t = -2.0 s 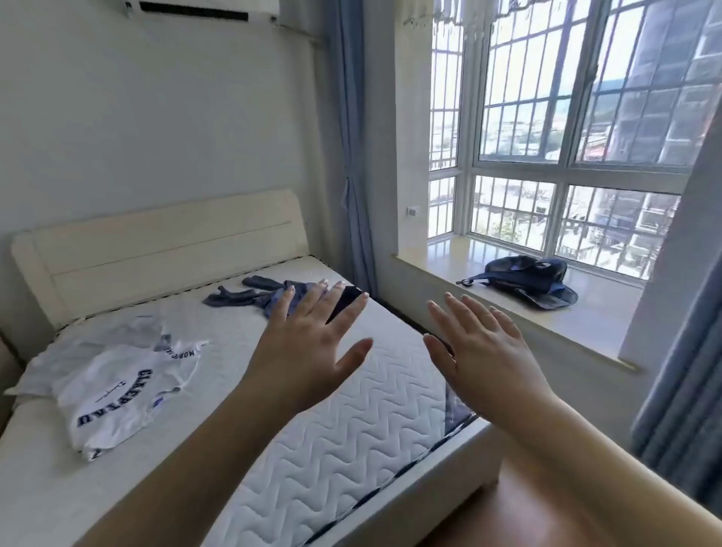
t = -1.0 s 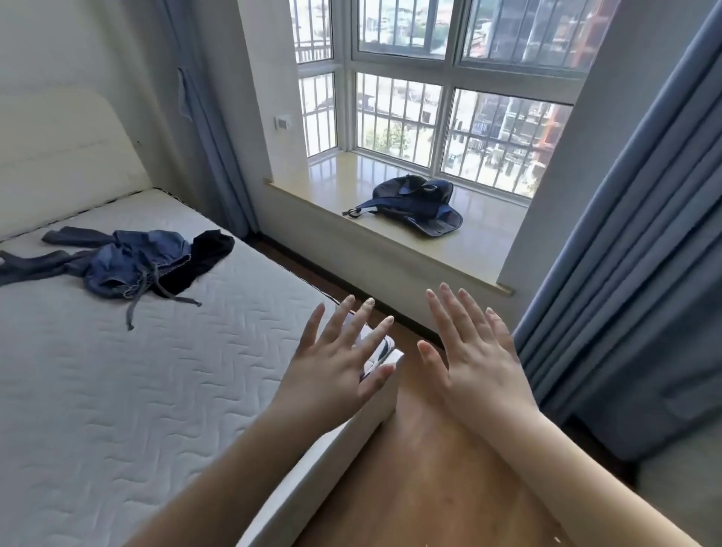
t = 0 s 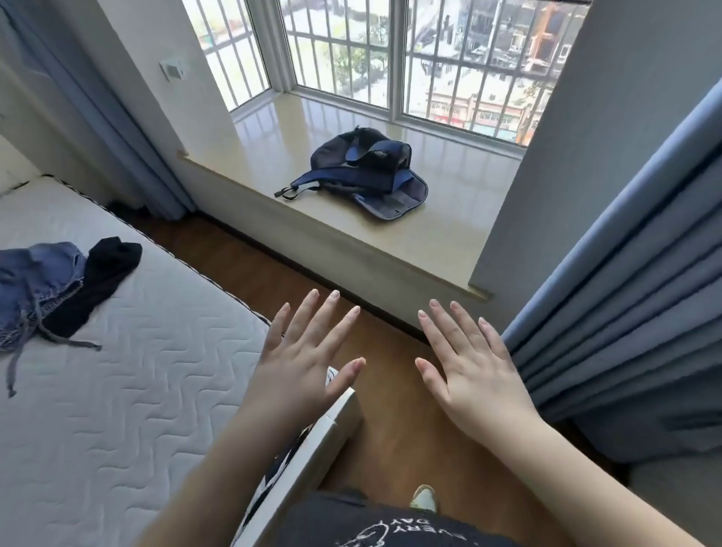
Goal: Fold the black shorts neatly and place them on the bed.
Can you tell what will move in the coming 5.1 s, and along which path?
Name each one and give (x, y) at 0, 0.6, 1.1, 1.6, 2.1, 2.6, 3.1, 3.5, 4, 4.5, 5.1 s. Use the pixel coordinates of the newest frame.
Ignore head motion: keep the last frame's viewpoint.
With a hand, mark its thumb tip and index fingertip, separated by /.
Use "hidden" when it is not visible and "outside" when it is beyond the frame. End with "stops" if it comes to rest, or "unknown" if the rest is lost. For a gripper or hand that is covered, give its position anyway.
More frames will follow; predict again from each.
left hand: (359, 355)/(352, 309) (323, 240)/(312, 210) (295, 172)/(281, 160) (242, 152)/(226, 156) (158, 167)/(139, 166) (117, 165)/(96, 167) (84, 171)/(57, 174) (65, 211)/(42, 218) (63, 229)/(49, 238) (99, 251)/(85, 256) (120, 259)/(106, 267)
right hand: (422, 357)/(426, 318) (368, 225)/(362, 199) (318, 165)/(309, 156) (271, 139)/(258, 133) (182, 141)/(170, 134) (136, 139)/(124, 136) (91, 143)/(83, 149) (64, 172)/(47, 172) (66, 205)/(52, 204) (91, 232)/(82, 235) (108, 243)/(111, 249)

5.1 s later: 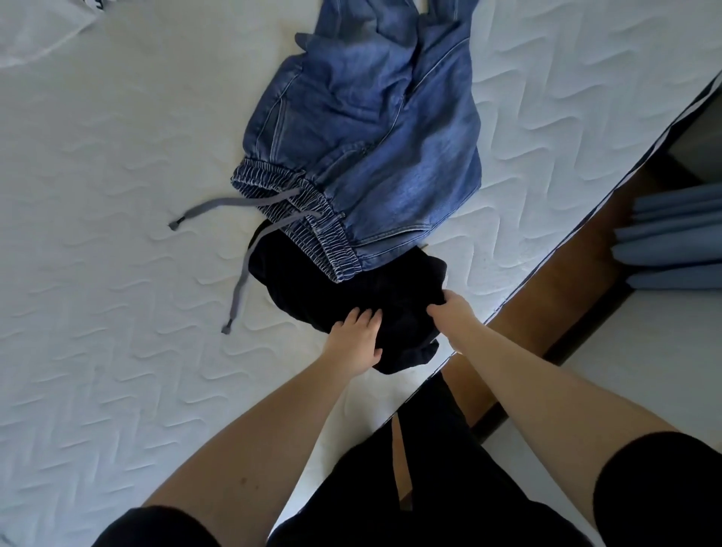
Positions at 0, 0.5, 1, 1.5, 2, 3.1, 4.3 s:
black shorts: (359, 295) (347, 307) (315, 329) (267, 411) (281, 491) (64, 483) outside
left hand: (381, 348)/(377, 308) (403, 347)/(392, 330) (264, 347)/(272, 341) outside/(97, 357) outside/(20, 502) unknown
right hand: (431, 311)/(428, 301) (408, 344)/(385, 325) (394, 370)/(365, 310) (301, 524)/(322, 481) outside unknown

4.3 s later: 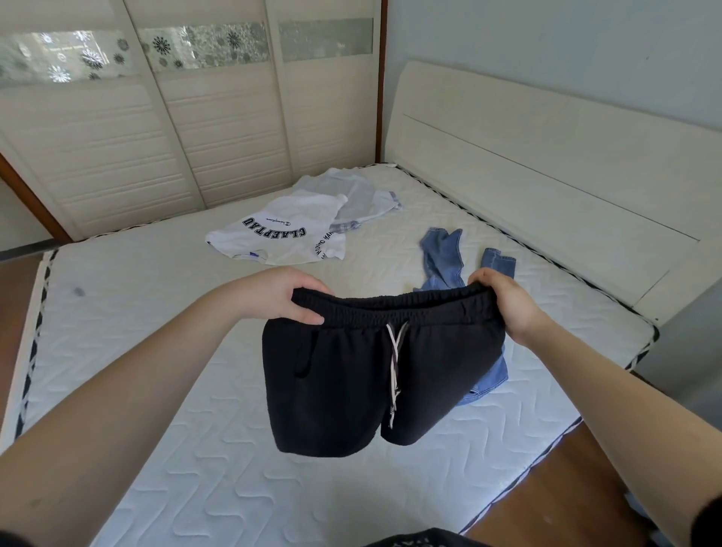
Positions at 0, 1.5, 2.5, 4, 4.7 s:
black shorts: (378, 363) (432, 359) (397, 390) outside outside
left hand: (321, 322)/(335, 303) (380, 306)/(379, 306) (361, 351)/(351, 313) outside outside
right hand: (476, 278)/(468, 289) (433, 286)/(425, 285) (405, 297)/(361, 323) outside outside

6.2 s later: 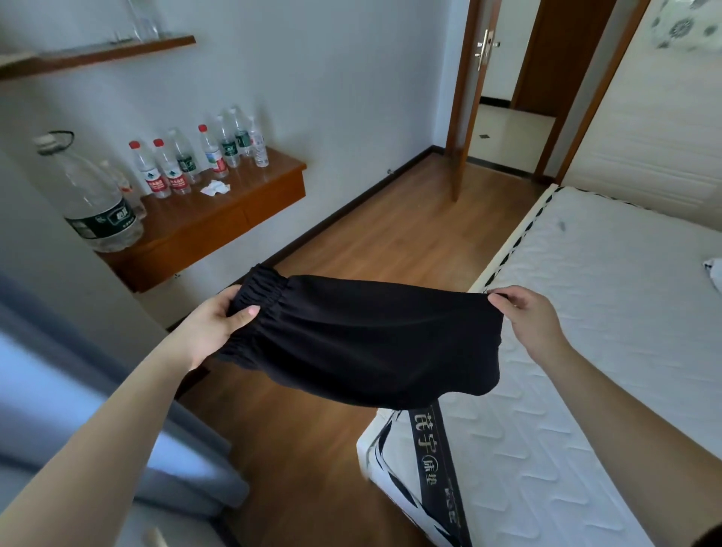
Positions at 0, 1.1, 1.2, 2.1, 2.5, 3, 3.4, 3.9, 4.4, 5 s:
black shorts: (367, 338) (342, 230) (338, 222) (428, 193) (468, 174) (497, 179) (547, 206) (576, 218) (562, 239) (567, 284)
left hand: (260, 305)/(265, 293) (281, 172)/(287, 174) (279, 167)/(285, 169) (396, 137)/(401, 138) (437, 140)/(451, 133) (504, 129)/(508, 137) (556, 167)/(563, 166) (583, 190)/(589, 192) (582, 218)/(586, 223) (599, 256)/(595, 259)
right hand: (491, 297)/(487, 299) (444, 216)/(436, 225) (435, 214)/(429, 220) (522, 196)/(513, 204) (555, 187)/(546, 194) (567, 209)/(559, 213) (596, 243)/(590, 245) (600, 250)/(595, 250) (587, 269)/(584, 270) (627, 321)/(618, 325)

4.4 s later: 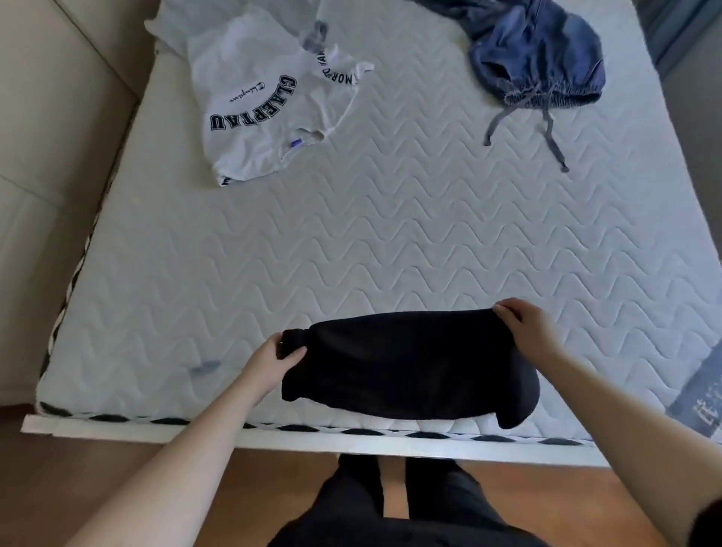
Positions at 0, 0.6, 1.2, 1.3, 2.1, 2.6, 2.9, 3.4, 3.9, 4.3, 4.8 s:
black shorts: (408, 365) (385, 327) (387, 330) (389, 328) (398, 309) (417, 329) (395, 329) (385, 325) (419, 332) (434, 342) (426, 337)
left hand: (307, 347)/(300, 336) (293, 299)/(288, 302) (301, 328)/(280, 319) (303, 326)/(284, 309) (478, 310)/(479, 295) (469, 305)/(480, 304) (403, 293)/(424, 295) (411, 291)/(405, 282) (472, 275)/(463, 281) (491, 287)/(492, 290) (473, 303)/(484, 302)
right hand: (496, 308)/(491, 313) (421, 249)/(423, 257) (443, 313)/(457, 290) (453, 305)/(463, 295) (467, 367)/(480, 352) (478, 364)/(488, 365) (433, 362)/(440, 359) (436, 375)/(438, 368) (481, 375)/(486, 374) (496, 380)/(500, 383) (492, 380)/(498, 384)

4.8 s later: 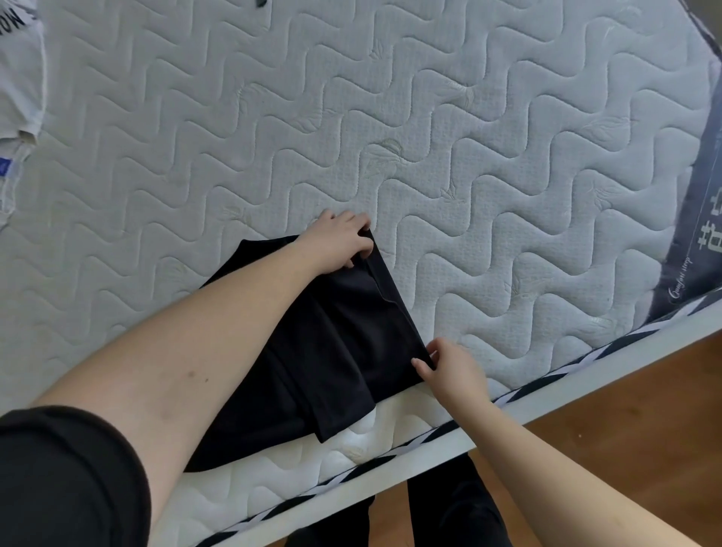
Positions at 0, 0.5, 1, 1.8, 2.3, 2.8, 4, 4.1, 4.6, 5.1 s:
black shorts: (300, 350) (291, 343) (292, 347) (275, 352) (279, 360) (301, 350) (301, 347) (301, 349) (291, 342) (288, 346)
left hand: (348, 260)/(362, 250) (359, 221)/(354, 211) (358, 214)/(359, 211) (275, 300)/(258, 283) (311, 247)/(321, 235) (359, 222)/(350, 203) (342, 230)/(332, 220) (340, 230)/(325, 220) (275, 253)/(258, 236) (259, 264)/(261, 257)
right hand: (414, 356)/(427, 353) (425, 366)/(440, 374) (428, 377)/(440, 374) (326, 447)/(330, 401) (399, 366)/(396, 363) (424, 365)/(430, 363) (428, 360)/(447, 380) (428, 362)/(451, 381) (398, 292)/(413, 279) (356, 239)/(341, 208)

